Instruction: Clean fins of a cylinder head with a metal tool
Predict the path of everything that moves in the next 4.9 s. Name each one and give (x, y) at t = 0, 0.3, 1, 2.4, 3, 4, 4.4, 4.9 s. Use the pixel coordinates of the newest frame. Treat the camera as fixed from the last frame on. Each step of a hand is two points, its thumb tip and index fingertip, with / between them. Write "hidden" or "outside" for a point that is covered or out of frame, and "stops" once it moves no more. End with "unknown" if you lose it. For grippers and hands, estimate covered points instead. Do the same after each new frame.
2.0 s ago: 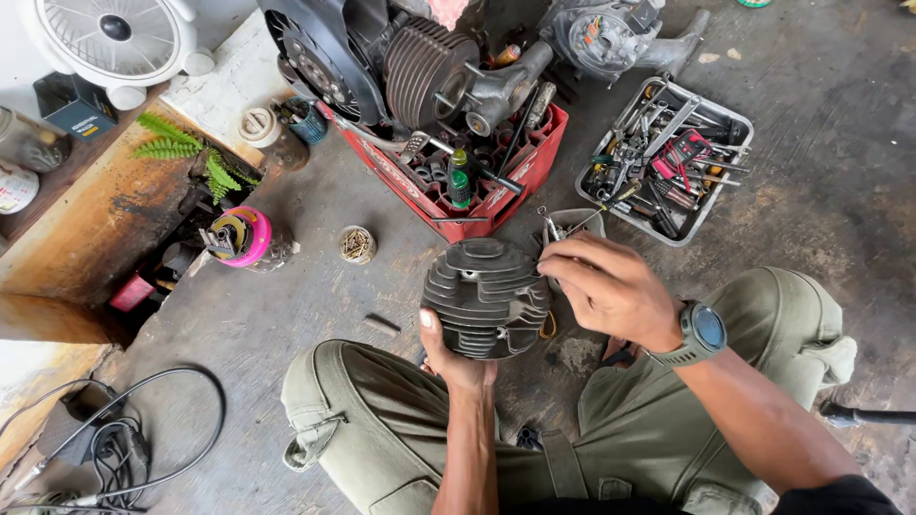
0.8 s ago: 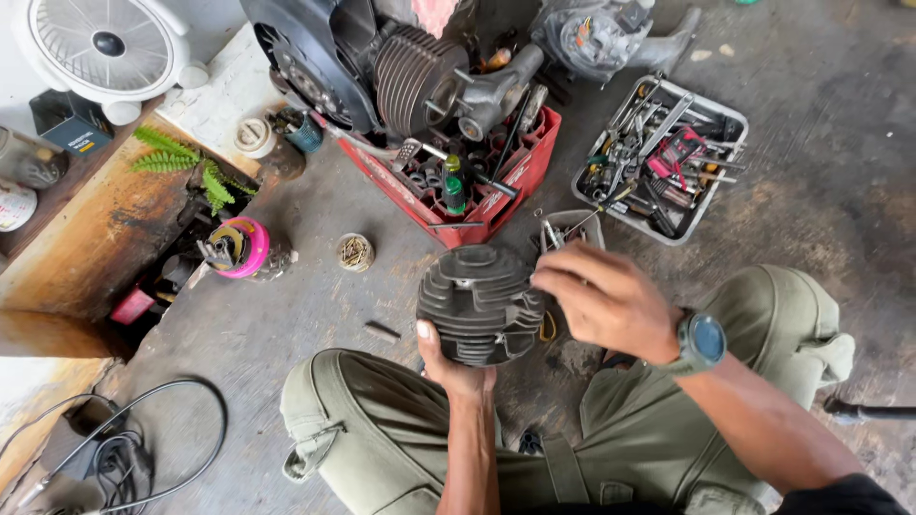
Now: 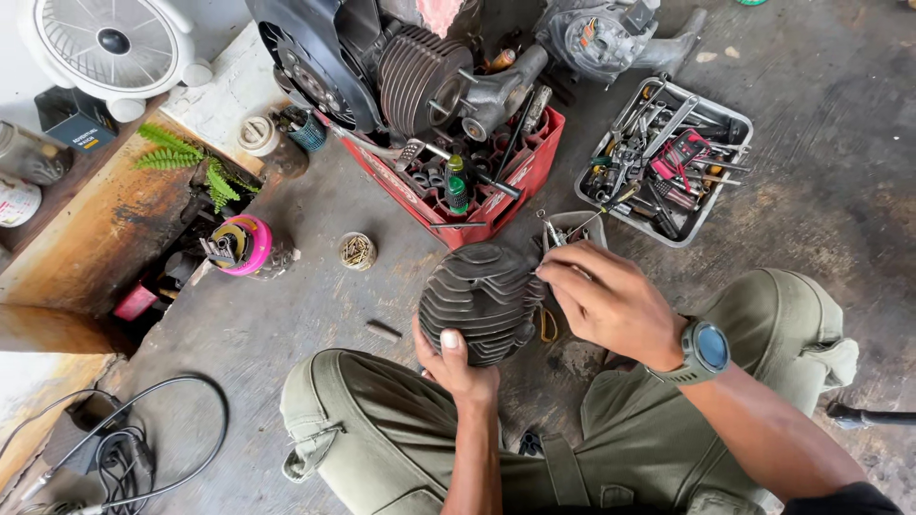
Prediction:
thin flat metal scraper: (532, 273) (526, 280) (517, 287) (523, 265) (523, 275) (519, 270) (537, 268) (537, 283)
left hand: (469, 320)/(441, 289) (465, 320)/(439, 290) (464, 321)/(439, 292) (442, 318)/(421, 289) (441, 320)/(421, 294) (458, 319)/(436, 291) (452, 316)/(441, 296) (455, 318)/(434, 288)
right hand: (563, 276)/(539, 281) (560, 282)/(528, 295) (561, 278)/(523, 297) (546, 268)/(527, 268) (536, 279)/(528, 278) (540, 271)/(523, 279) (537, 276)/(517, 282) (543, 286)/(514, 289)

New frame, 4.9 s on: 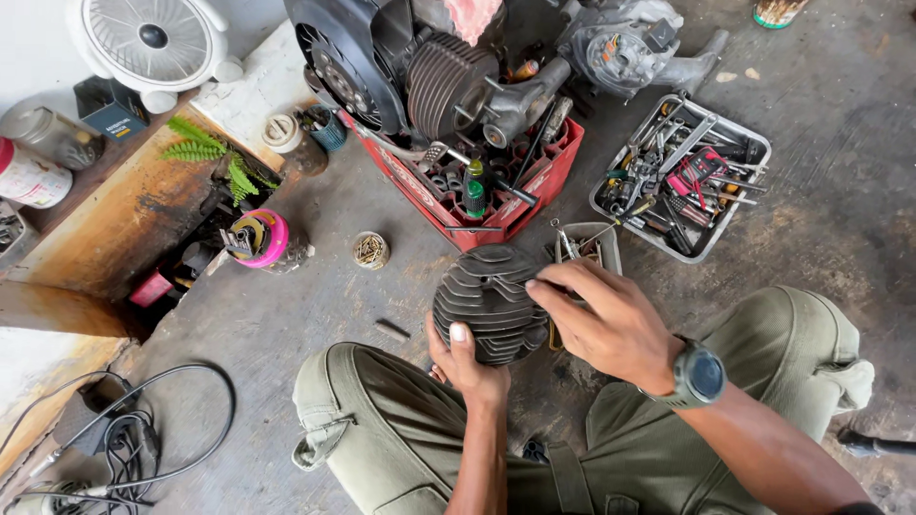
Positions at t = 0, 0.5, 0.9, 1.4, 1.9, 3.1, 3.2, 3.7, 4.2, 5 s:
thin flat metal scraper: (551, 290) (547, 292) (545, 295) (541, 297) (540, 294) (538, 290) (541, 280) (527, 281) (529, 282) (535, 285)
left hand: (468, 323)/(448, 293) (458, 324)/(448, 291) (459, 327)/(450, 299) (458, 327)/(450, 307) (447, 321)/(452, 296) (456, 329)/(453, 309) (446, 328)/(444, 304) (425, 319)/(437, 290) (421, 320)/(434, 289) (420, 325)/(431, 293)
right hand: (556, 293)/(529, 295) (554, 303)/(527, 301) (549, 301)/(523, 302) (544, 302)/(521, 308) (548, 301)/(519, 304) (542, 295)/(518, 303) (554, 286)/(528, 295) (548, 275)/(532, 284) (551, 278)/(534, 283) (555, 279)/(540, 290)

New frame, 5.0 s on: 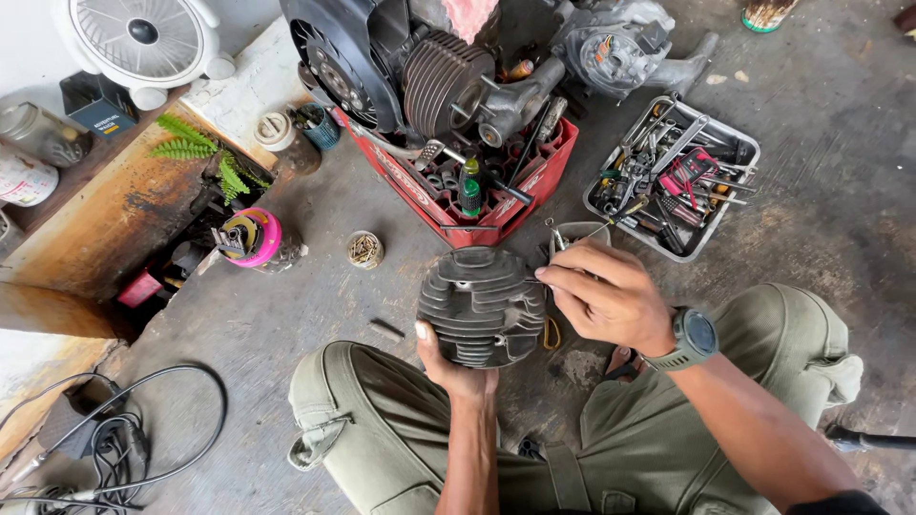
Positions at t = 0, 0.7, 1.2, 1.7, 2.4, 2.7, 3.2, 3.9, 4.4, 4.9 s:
dark finned cylinder head: (481, 308) (491, 308) (489, 309) (489, 310) (465, 282) (467, 277) (462, 292) (476, 297) (493, 288) (504, 304)
thin flat metal scraper: (537, 279) (539, 276) (540, 277) (538, 278) (613, 209) (610, 215) (560, 268) (534, 272) (546, 248) (519, 279)
left hand: (419, 320)/(430, 288) (429, 314)/(442, 282) (424, 318)/(439, 286) (428, 319)/(437, 286) (482, 294)/(441, 266) (419, 270)/(430, 255) (395, 291)/(419, 264) (412, 294)/(440, 270) (424, 279)/(474, 258) (440, 271)/(482, 264)
right hand: (557, 274)/(542, 284) (561, 274)/(542, 283) (562, 274)/(545, 284) (562, 275)/(541, 284) (626, 202)/(613, 202) (625, 217)/(611, 211) (586, 271)/(568, 275) (557, 271)/(537, 276) (553, 244)/(540, 237) (539, 282)/(525, 281)

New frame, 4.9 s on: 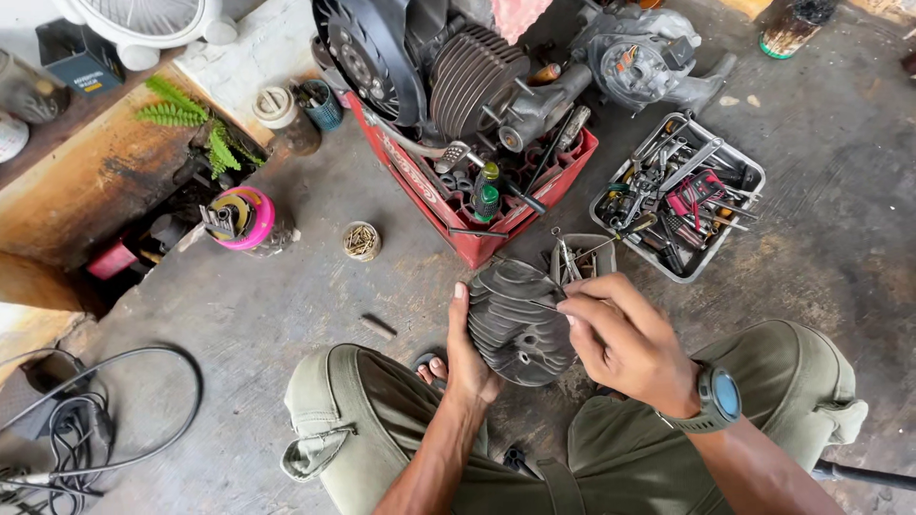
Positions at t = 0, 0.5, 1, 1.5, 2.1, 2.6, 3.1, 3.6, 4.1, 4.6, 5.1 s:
dark finned cylinder head: (521, 320) (517, 319) (519, 322) (519, 320) (523, 317) (523, 322) (522, 319) (521, 320) (521, 318) (505, 309) (502, 306)
thin flat metal scraper: (555, 306) (551, 301) (555, 307) (553, 303) (551, 299) (563, 310) (568, 306) (557, 303) (555, 298) (556, 291) (553, 285)
left hand: (459, 282)/(498, 275) (459, 276)/(490, 277) (462, 277)/(492, 277) (466, 273)/(495, 276) (469, 276)/(498, 280) (467, 278)/(497, 279) (467, 271)/(503, 273) (464, 275)/(499, 274) (463, 274)/(497, 273) (477, 288)/(477, 289) (471, 284)/(472, 285)
right hand: (576, 312)/(561, 309) (569, 307)/(558, 303) (574, 312)/(561, 306) (569, 314)/(562, 311) (572, 302)/(557, 303) (583, 313)/(568, 316) (590, 308)/(571, 305) (580, 308)/(560, 306) (575, 305)/(559, 307) (573, 298)/(550, 300) (569, 294)/(547, 296)

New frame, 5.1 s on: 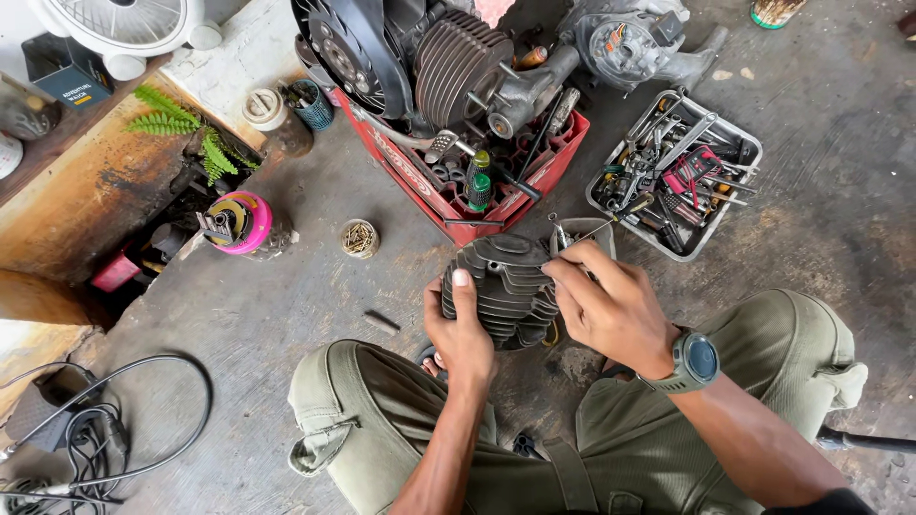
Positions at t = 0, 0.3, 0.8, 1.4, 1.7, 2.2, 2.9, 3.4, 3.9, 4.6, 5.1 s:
dark finned cylinder head: (501, 292) (506, 291) (502, 292) (509, 297) (506, 297) (506, 290) (487, 274) (509, 303) stops
thin flat metal scraper: (548, 266) (546, 270) (545, 267) (552, 271) (550, 270) (586, 250) (628, 238) (583, 276) (571, 276) (573, 279) (559, 276)
left hand: (469, 271)/(470, 273) (474, 273)/(468, 276) (468, 267)/(476, 273) (443, 263)/(476, 268) (438, 263)/(476, 260) (450, 258)/(472, 270) (475, 255)/(451, 253) (446, 273)/(477, 268) (454, 282)/(474, 274) (453, 285)/(470, 284) (457, 284)/(470, 281)
right hand: (565, 274)/(543, 278) (562, 274)/(541, 281) (565, 272)/(543, 280) (571, 271)/(557, 276) (573, 267)/(560, 277) (606, 262)/(601, 271) (641, 238)/(636, 237) (612, 275)/(595, 283) (595, 287)/(574, 291) (597, 287)/(574, 293) (583, 275)/(559, 289)

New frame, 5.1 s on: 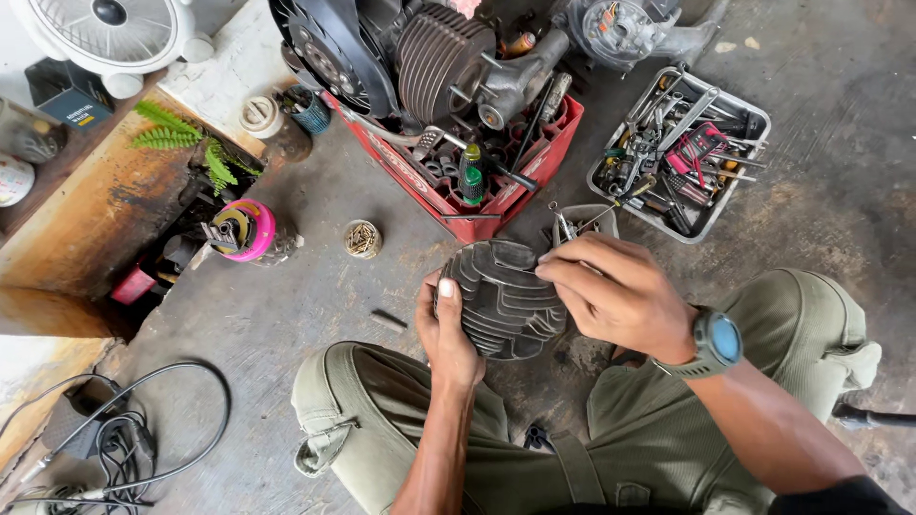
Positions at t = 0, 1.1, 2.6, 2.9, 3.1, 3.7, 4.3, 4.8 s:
dark finned cylinder head: (499, 299) (490, 299) (528, 292) (520, 287) (518, 289) (516, 286) stops
left hand: (447, 281)/(462, 278) (439, 299)/(450, 278) (556, 315)/(513, 276) (550, 314)/(501, 285) (549, 313)/(498, 285) (548, 308)/(495, 283) (551, 306)/(497, 279) (543, 301)/(491, 274)
right hand: (563, 267)/(538, 282) (560, 286)/(538, 303) (586, 269)/(553, 277) (572, 276)/(540, 292) (558, 278)/(531, 293) (552, 289)/(520, 290) (545, 292)/(531, 284) (537, 292)/(521, 290)

